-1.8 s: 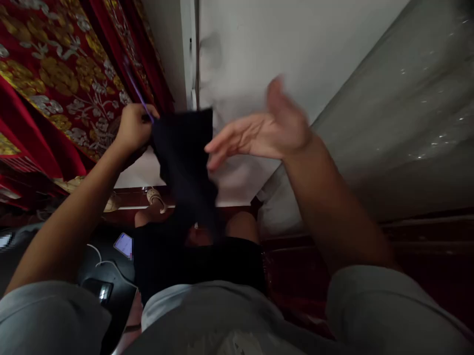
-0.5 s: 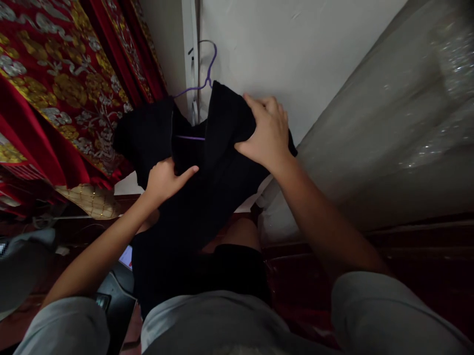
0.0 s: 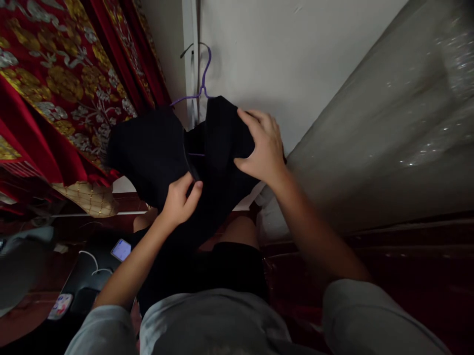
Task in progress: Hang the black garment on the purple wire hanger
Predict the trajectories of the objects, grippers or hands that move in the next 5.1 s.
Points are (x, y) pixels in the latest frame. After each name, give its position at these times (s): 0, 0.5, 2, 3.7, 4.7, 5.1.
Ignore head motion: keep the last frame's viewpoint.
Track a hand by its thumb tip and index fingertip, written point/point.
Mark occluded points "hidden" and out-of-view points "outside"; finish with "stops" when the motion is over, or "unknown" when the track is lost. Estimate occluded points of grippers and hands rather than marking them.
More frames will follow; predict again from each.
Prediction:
black garment: (194, 173) (186, 165) (190, 167) (192, 171) (192, 221) (182, 195)
left hand: (200, 181)/(195, 192) (192, 200)/(194, 210) (213, 220)/(213, 225) (134, 184)/(141, 190) (179, 202)/(186, 206) (170, 193)/(171, 191)
right hand: (231, 153)/(238, 113) (202, 202)/(204, 207) (207, 163)/(205, 167) (207, 192)/(207, 196) (188, 192)/(177, 199) (187, 145)/(184, 133)

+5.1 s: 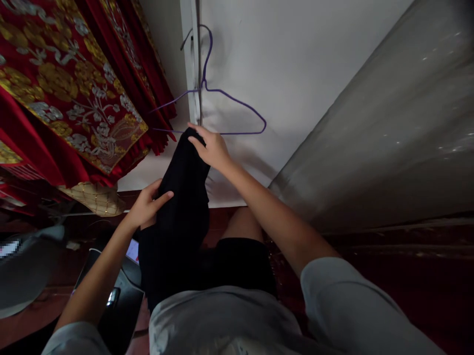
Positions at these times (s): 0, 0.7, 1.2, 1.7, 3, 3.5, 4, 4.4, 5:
black garment: (185, 192) (203, 194) (191, 184) (208, 163) (197, 161) (220, 142) (193, 148) (208, 155) (197, 139)
purple wire hanger: (203, 101) (238, 89) (225, 97) (221, 83) (202, 94) (199, 84) (197, 85) (205, 89) (210, 56)
left hand: (173, 192)/(173, 189) (157, 177)/(160, 178) (170, 135)/(184, 127) (168, 130)/(175, 128) (149, 116)/(147, 120) (158, 117)/(159, 123) (131, 108)/(130, 117) (167, 138)/(162, 127) (118, 136)/(123, 137)
right hand: (189, 140)/(185, 128) (229, 142)/(245, 151) (214, 156)/(229, 170) (288, 106)/(283, 93) (265, 116)/(285, 130) unknown

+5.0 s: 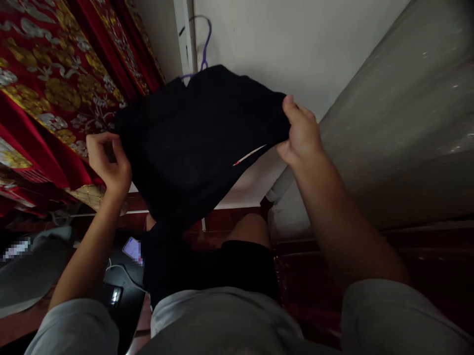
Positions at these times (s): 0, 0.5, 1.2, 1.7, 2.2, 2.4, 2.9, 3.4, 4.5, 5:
black garment: (193, 143) (216, 143) (169, 208) (187, 148) (209, 167) (205, 162) (192, 158) (196, 158) (207, 162) (201, 167)
purple wire hanger: (203, 65) (234, 66) (139, 176) (168, 71) (195, 101) (185, 106) stops
left hand: (118, 142)/(123, 143) (156, 150)/(152, 137) (129, 190)/(135, 193) (165, 171)/(166, 152) (198, 203)/(196, 201) (202, 210)/(201, 211) (207, 216)/(189, 198) (207, 215)/(210, 215) (221, 202)/(217, 198) (196, 113)/(195, 117)
right hand: (282, 94)/(274, 102) (310, 128)/(290, 128) (216, 175)/(211, 168) (274, 77)/(259, 78) (293, 122)/(289, 120) (272, 170)/(279, 166) (204, 209)/(207, 209) (208, 210)/(211, 214) (201, 110)/(200, 128) (197, 136)/(197, 150)

